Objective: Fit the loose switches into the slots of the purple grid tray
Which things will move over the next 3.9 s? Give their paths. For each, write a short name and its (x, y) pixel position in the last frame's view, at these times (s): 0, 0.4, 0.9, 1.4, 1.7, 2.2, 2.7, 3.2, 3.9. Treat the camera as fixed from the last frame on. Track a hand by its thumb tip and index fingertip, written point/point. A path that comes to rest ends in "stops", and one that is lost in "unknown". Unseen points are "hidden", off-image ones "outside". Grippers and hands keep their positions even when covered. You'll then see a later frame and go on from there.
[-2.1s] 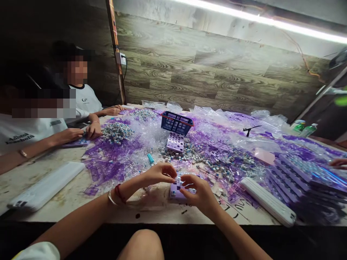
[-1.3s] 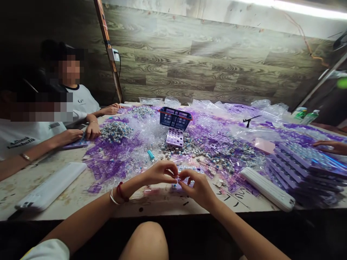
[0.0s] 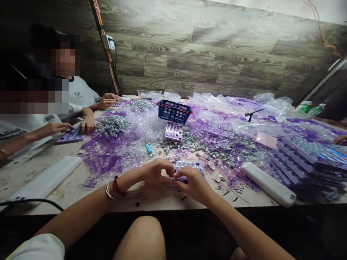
purple grid tray: (188, 172) (188, 172) (188, 172) (188, 172) (188, 172) (191, 178) (195, 186) (197, 189) (181, 173)
left hand: (173, 185)/(171, 179) (174, 184)/(169, 179) (173, 182)/(170, 182) (172, 184)/(169, 182) (174, 184)/(172, 180) (174, 194)/(175, 189) (181, 205)/(178, 199) (182, 212)/(177, 198) (178, 175)/(180, 170)
right hand: (178, 181)/(174, 181) (177, 181)/(174, 184) (178, 181)/(173, 185) (179, 180)/(174, 187) (179, 183)/(175, 186) (178, 213)/(176, 192) (184, 205)/(181, 199) (186, 203)/(182, 203) (181, 177)/(181, 175)

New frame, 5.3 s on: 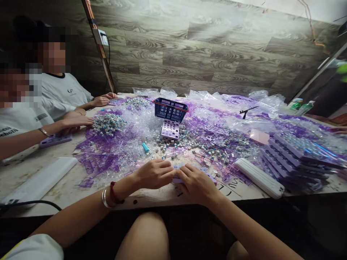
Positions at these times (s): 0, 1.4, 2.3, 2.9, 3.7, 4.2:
purple grid tray: (181, 178) (180, 187) (180, 187) (180, 187) (185, 184) (184, 185)
left hand: (175, 177)/(173, 176) (170, 172)/(163, 172) (135, 138)/(134, 132) (132, 134)/(134, 132) (184, 163)/(182, 154) (185, 166)/(187, 160)
right hand: (176, 182)/(177, 178) (178, 159)/(176, 158) (172, 163)/(166, 163) (188, 183)/(181, 182) (192, 197)/(183, 196) (190, 192)/(184, 195)

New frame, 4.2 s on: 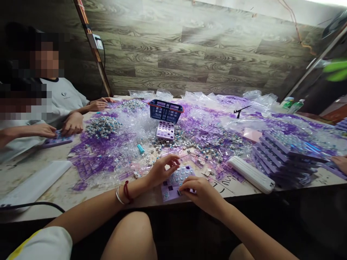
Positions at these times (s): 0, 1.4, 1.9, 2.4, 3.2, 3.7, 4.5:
purple grid tray: (178, 184) (181, 184) (183, 182) (183, 182) (183, 180) stops
left hand: (178, 166)/(180, 160) (182, 177)/(186, 171) (180, 191)/(183, 187) (175, 192)/(174, 194) (176, 187)/(174, 192) (177, 188)/(174, 191) (179, 190)/(175, 192)
right hand: (184, 191)/(178, 194) (195, 176)/(191, 166) (192, 187)/(187, 185) (190, 191)/(183, 188) (191, 189)/(185, 197) (191, 188)/(186, 199) (193, 188)/(189, 199)

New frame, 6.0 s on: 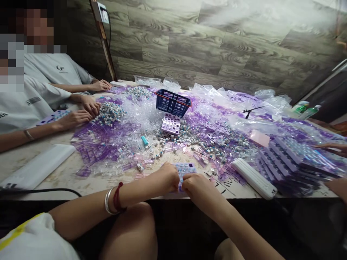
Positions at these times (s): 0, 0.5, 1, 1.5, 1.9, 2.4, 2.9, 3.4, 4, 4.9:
purple grid tray: (184, 176) (182, 184) (178, 184) (202, 151) (198, 152) (197, 152) (197, 160) (192, 161) (180, 170) (184, 177)
left hand: (178, 186)/(175, 192) (177, 193)/(175, 197) (171, 196)/(167, 166) (199, 163)/(194, 148) (191, 161)/(193, 154) (192, 163)/(191, 156) (187, 148)/(189, 148) (187, 155)/(185, 150) (175, 150)/(174, 154) (174, 156)/(171, 157)
right hand: (190, 187)/(186, 197) (182, 191)/(178, 169) (180, 196)/(183, 162) (196, 161)/(217, 140) (195, 159)/(214, 139) (192, 161)/(207, 149) (193, 153)/(204, 145) (187, 157)/(198, 146) (200, 153)/(201, 149) (206, 157)/(204, 157)

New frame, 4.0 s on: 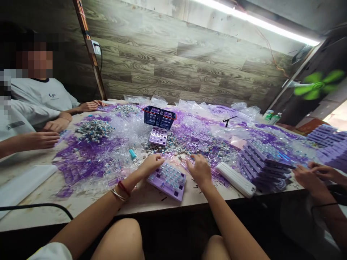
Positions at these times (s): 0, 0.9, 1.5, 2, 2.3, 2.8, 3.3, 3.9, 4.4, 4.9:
purple grid tray: (168, 180) (173, 185) stops
left hand: (163, 161)/(162, 165) (162, 166)/(160, 169) (159, 159)/(158, 163) (111, 147)/(116, 144) (116, 145)/(119, 141) (120, 144)/(120, 145) (116, 142)/(115, 142) (183, 171)/(182, 168) (176, 169)/(176, 170) (176, 171)/(176, 171)
right hand: (186, 161)/(187, 157) (193, 165)/(192, 165) (195, 161)/(193, 162) (196, 162)/(197, 160) (192, 172)/(191, 170) (188, 193)/(184, 196) (186, 192)/(182, 197) (188, 191)/(184, 195) (188, 189)/(187, 193) (188, 189)/(187, 192)

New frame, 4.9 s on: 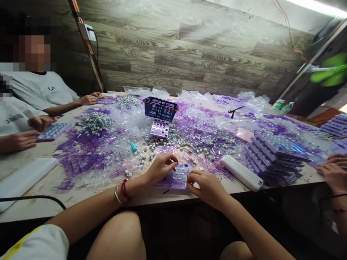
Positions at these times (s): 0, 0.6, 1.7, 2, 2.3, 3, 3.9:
left hand: (177, 163)/(178, 164) (177, 164)/(178, 164) (186, 178)/(185, 175) (186, 183)/(186, 180) (185, 185)/(184, 181) (184, 185)/(185, 183) (184, 185)/(189, 185)
right hand: (190, 182)/(189, 185) (189, 183)/(189, 186) (189, 177)/(185, 173) (193, 182)/(187, 178) (193, 184)/(187, 181) stops

